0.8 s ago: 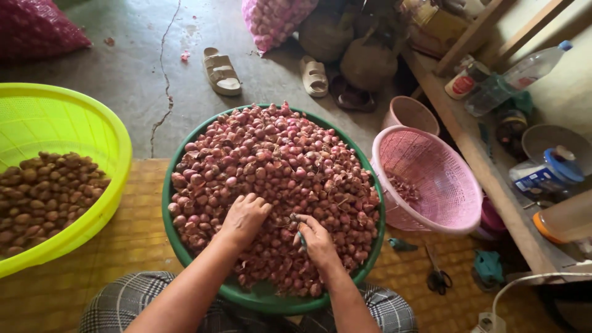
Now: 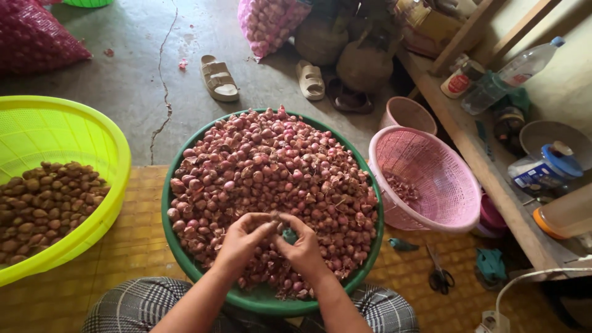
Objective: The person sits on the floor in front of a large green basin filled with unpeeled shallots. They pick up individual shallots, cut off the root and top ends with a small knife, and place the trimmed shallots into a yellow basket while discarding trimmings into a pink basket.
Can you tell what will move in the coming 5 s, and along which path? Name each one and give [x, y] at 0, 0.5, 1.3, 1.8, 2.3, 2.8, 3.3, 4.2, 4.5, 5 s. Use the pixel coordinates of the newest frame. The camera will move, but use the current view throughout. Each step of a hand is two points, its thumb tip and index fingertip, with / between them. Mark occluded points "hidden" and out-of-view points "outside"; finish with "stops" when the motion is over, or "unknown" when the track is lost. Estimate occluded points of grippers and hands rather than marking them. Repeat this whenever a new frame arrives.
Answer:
small knife with teal handle: [287, 233] [277, 232] [298, 236] [289, 232] [297, 232] [284, 228] [284, 228] [303, 223] [299, 229] [283, 237]
left hand: [270, 224]/[271, 217] [264, 227]/[263, 223] [262, 219]/[264, 212] [281, 227]/[276, 225] [276, 226]/[272, 220] [273, 225]/[269, 222] [277, 231]/[274, 228] [187, 194]/[177, 185] [250, 247]/[252, 239] [266, 231]/[266, 226]
right hand: [273, 235]/[273, 217] [278, 238]/[273, 223] [300, 225]/[292, 213] [280, 234]/[284, 227] [300, 221]/[292, 208] [282, 231]/[276, 219] [282, 226]/[277, 221] [292, 224]/[298, 209] [287, 228]/[291, 214] [270, 236]/[273, 235]

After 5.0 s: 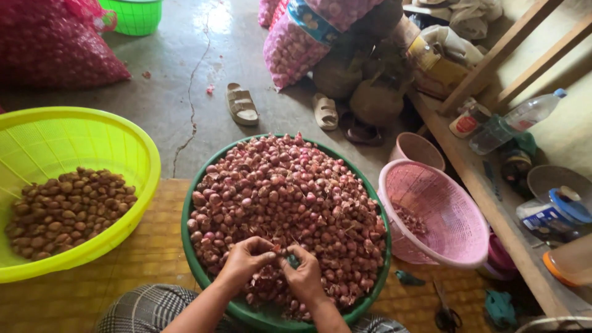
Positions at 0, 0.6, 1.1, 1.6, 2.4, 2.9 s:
small knife with teal handle: [291, 259] [298, 249] [299, 249] [300, 251] [299, 243] [305, 235]
small red shallot: [280, 253] [279, 253] [276, 254] [270, 245] hidden hidden
left hand: [275, 252]/[275, 247] [280, 252]/[277, 252] [279, 253]/[277, 253] [276, 238]/[274, 248] [112, 217]/[75, 192] unknown
right hand: [278, 257]/[281, 257] [283, 249]/[287, 236] [289, 244]/[291, 237] [284, 251]/[283, 248] [289, 244]/[293, 229] [295, 239]/[304, 220]

